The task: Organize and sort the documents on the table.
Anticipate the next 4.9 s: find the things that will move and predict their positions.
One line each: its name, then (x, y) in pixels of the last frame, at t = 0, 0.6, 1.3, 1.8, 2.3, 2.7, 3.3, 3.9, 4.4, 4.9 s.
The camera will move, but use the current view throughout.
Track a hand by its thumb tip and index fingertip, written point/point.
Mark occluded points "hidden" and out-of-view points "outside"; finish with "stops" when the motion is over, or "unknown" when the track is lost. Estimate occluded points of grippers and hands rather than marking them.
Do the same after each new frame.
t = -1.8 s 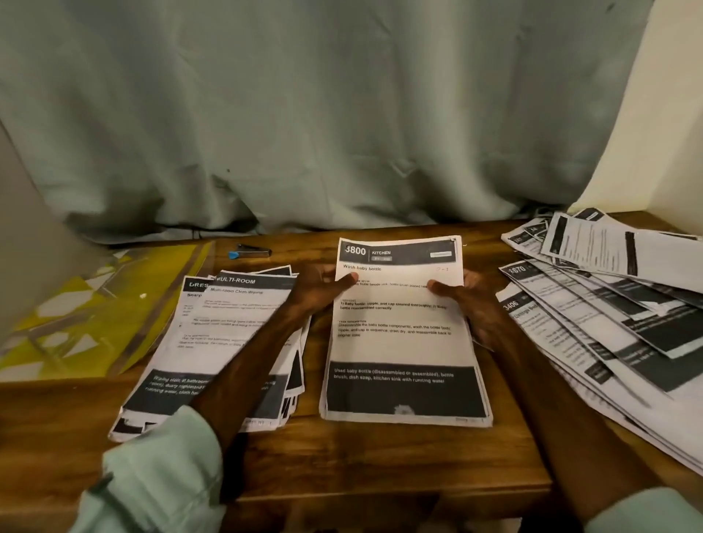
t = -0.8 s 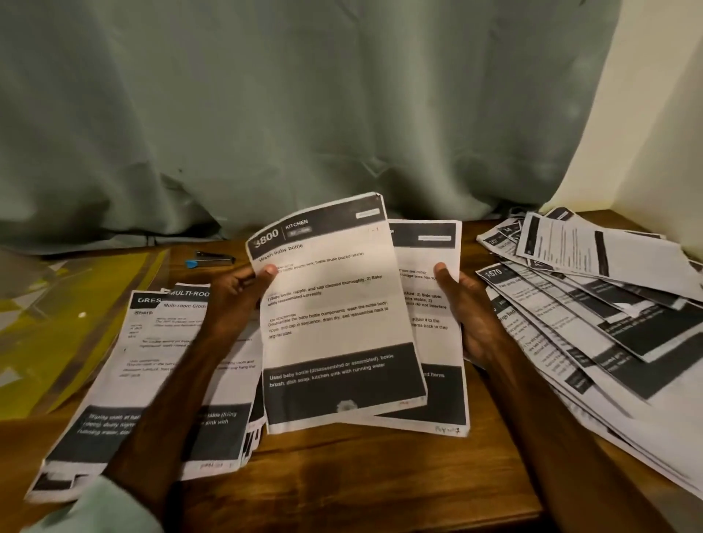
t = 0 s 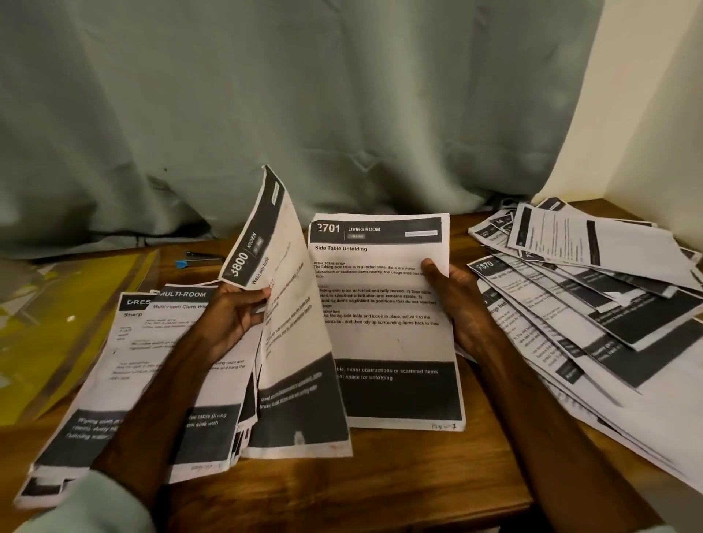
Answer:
paper stack with 3800 Kitchen cover sheet: (288, 324) (303, 313) (312, 307) (339, 347) (342, 344) (335, 331) (292, 300) (346, 337) (365, 385) (329, 365)
2701 Living Room sheet: (384, 319) (395, 320) (402, 319) (427, 331) (420, 310) (422, 299) (459, 226) (449, 371) (468, 435) (468, 435)
left hand: (278, 295)/(273, 272) (267, 291)/(271, 273) (267, 285)/(269, 274) (305, 287)/(299, 282) (302, 281)/(302, 284) (290, 274)/(294, 280) (247, 254)/(261, 256) (298, 277)/(301, 282) (303, 299)/(307, 287) (268, 284)/(275, 279)
right hand: (426, 259)/(418, 262) (424, 262)/(416, 265) (424, 265)/(418, 265) (402, 277)/(415, 270) (413, 273)/(411, 275) (441, 253)/(430, 264) (536, 165)/(523, 163) (414, 280)/(412, 300) (437, 308)/(436, 293) (426, 299)/(418, 295)

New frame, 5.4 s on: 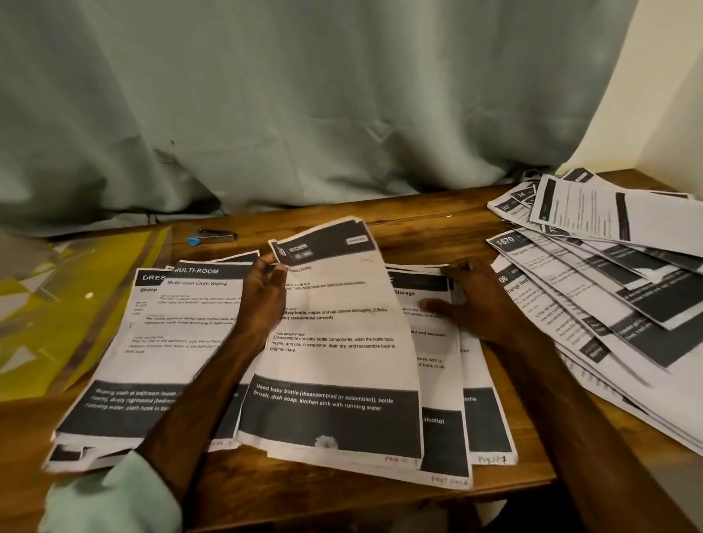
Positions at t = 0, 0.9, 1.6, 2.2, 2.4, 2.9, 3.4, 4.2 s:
paper stack with 3800 Kitchen cover sheet: (335, 343) (344, 341) (342, 336) (345, 336) (346, 338) (355, 357) (360, 372) (355, 370)
Dressing Table curling iron sheet: (439, 368) (443, 366) (441, 344) (447, 330) (448, 339) (513, 299) (508, 313) (489, 311)
left hand: (282, 265)/(286, 256) (287, 268)/(290, 258) (286, 268)/(290, 260) (286, 266)/(288, 258) (289, 267)/(290, 259) (323, 276)/(311, 265) (357, 312)/(323, 272) (358, 316)/(351, 278)
right hand: (422, 304)/(436, 279) (429, 292)/(438, 259) (445, 272)/(448, 276) (447, 270)/(446, 269) (426, 286)/(427, 278) (561, 250)/(564, 236) (558, 258)/(553, 264) (554, 269)/(549, 260)

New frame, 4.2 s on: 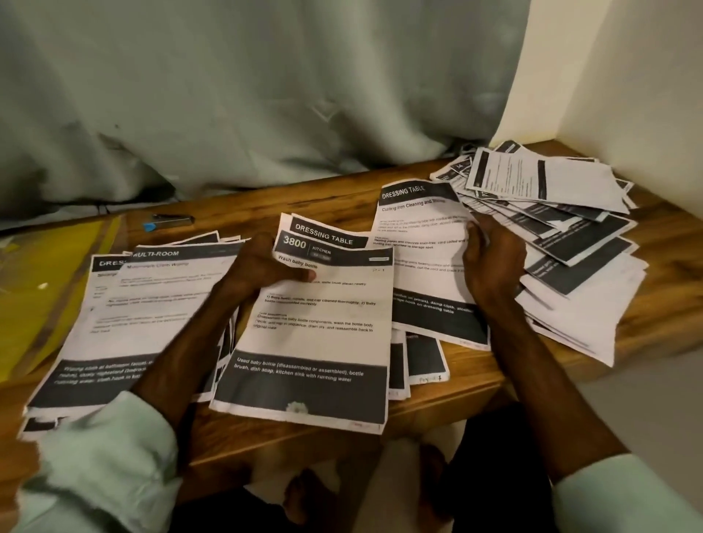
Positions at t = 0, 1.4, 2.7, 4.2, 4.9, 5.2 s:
paper stack with 3800 Kitchen cover sheet: (316, 327) (307, 294) (345, 310) (331, 309) (345, 291) (346, 308)
Dressing Table curling iron sheet: (428, 264) (413, 302) hidden hidden hidden hidden
left hand: (314, 278)/(306, 246) (280, 232)/(276, 231) (283, 248)/(284, 237) (283, 241)/(274, 231) (320, 225)/(292, 176) (342, 226)/(343, 208)
right hand: (476, 221)/(473, 215) (393, 242)/(398, 231) (399, 219)/(406, 216) (403, 209)/(408, 208) (377, 227)/(380, 224) (386, 214)/(380, 219)

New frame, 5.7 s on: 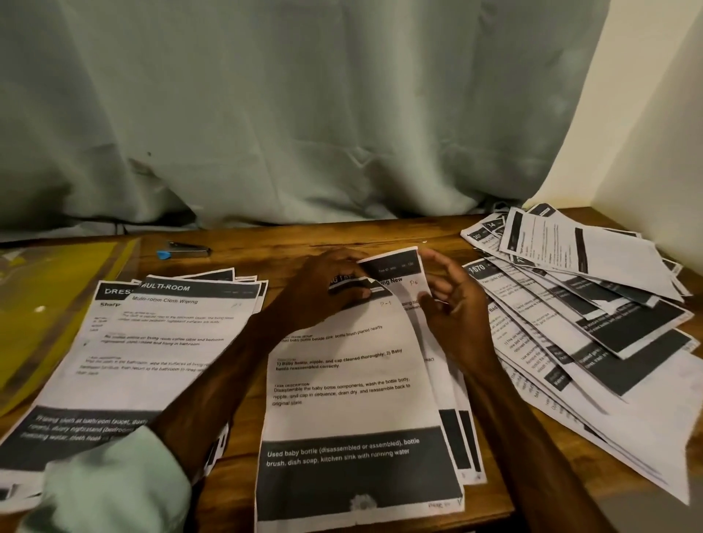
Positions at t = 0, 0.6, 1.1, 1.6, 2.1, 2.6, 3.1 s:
paper stack with 3800 Kitchen cover sheet: (349, 398) (354, 408) (355, 405) (351, 406) (355, 406) (360, 403) (367, 415)
Living Room sheet with dark bands: hidden (431, 335) (429, 346) (422, 339) (419, 323) (432, 316) (432, 305)
left hand: (370, 290)/(367, 281) (341, 293)/(346, 279) (333, 296)/(340, 283) (335, 297)/(339, 285) (342, 298)/(345, 286) (346, 299)/(348, 287) (346, 306)/(349, 296)
right hand: (418, 298)/(425, 251) (479, 272)/(469, 260) (409, 314)/(425, 310) (407, 316)/(422, 315) (419, 295)/(421, 298) (428, 287)/(434, 278) (435, 281)/(436, 272)

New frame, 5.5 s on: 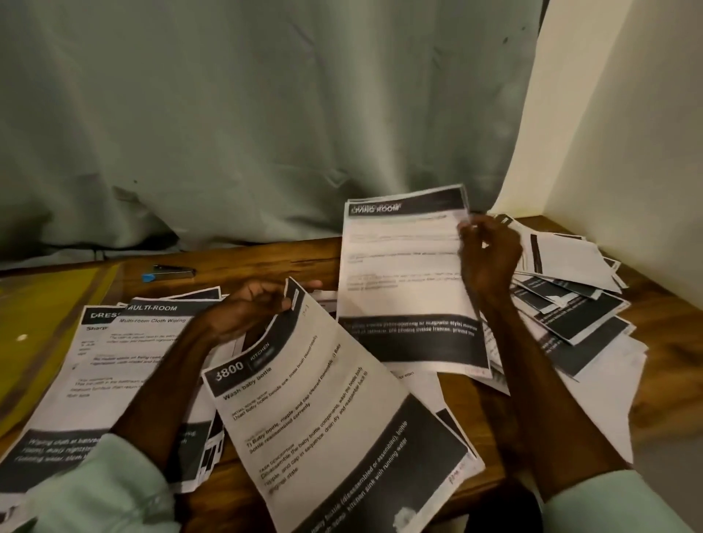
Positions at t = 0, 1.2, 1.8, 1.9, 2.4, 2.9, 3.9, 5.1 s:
paper stack with 3800 Kitchen cover sheet: (330, 418) (341, 423) (344, 426) (342, 426) (344, 420) (325, 426) (328, 422) (335, 372)
white text sheet with thin gray header: hidden hidden hidden hidden hidden hidden (383, 316) (436, 188)
left hand: (291, 302)/(302, 292) (322, 313)/(324, 301) (331, 320)/(331, 305) (332, 321)/(332, 306) (332, 316)/(336, 295) (334, 308)/(335, 306) (326, 309)/(331, 309) (288, 261)/(298, 270)
right hand: (470, 219)/(465, 218) (377, 350)/(392, 334) (386, 339)/(401, 316) (382, 341)/(397, 314) (373, 319)/(383, 324) (370, 325)/(366, 344) (380, 339)/(396, 316) (529, 136)/(530, 132)

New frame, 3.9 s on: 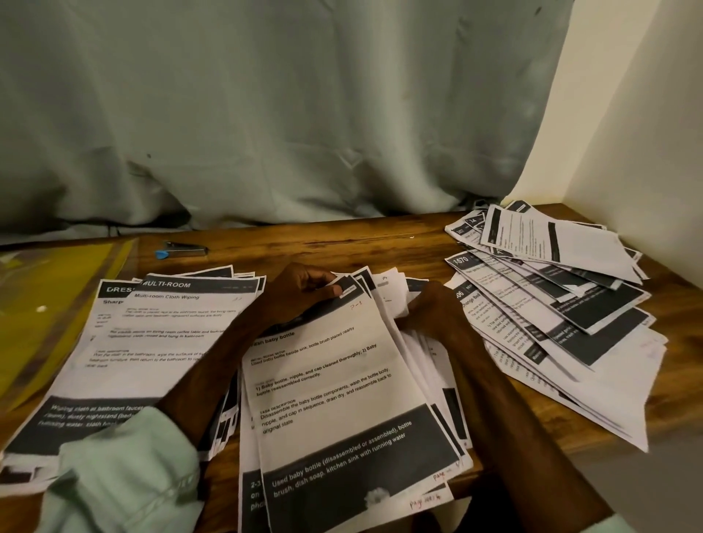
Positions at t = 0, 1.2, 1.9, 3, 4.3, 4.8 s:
paper stack with 3800 Kitchen cover sheet: (338, 401) (347, 352) (313, 366) (333, 397) (346, 395) (343, 391)
white text sheet with thin gray header: (395, 299) (459, 166) (404, 307) hidden hidden hidden
left hand: (339, 290)/(344, 290) (302, 240)/(312, 250) (311, 236)/(315, 244) (353, 295)/(348, 292) (339, 275)/(336, 276) (345, 286)/(341, 274)
right hand: (393, 322)/(408, 299) (564, 111)/(564, 107) (406, 247)/(409, 263) (392, 312)/(387, 298) (386, 290)/(386, 315) (382, 294)/(393, 289)

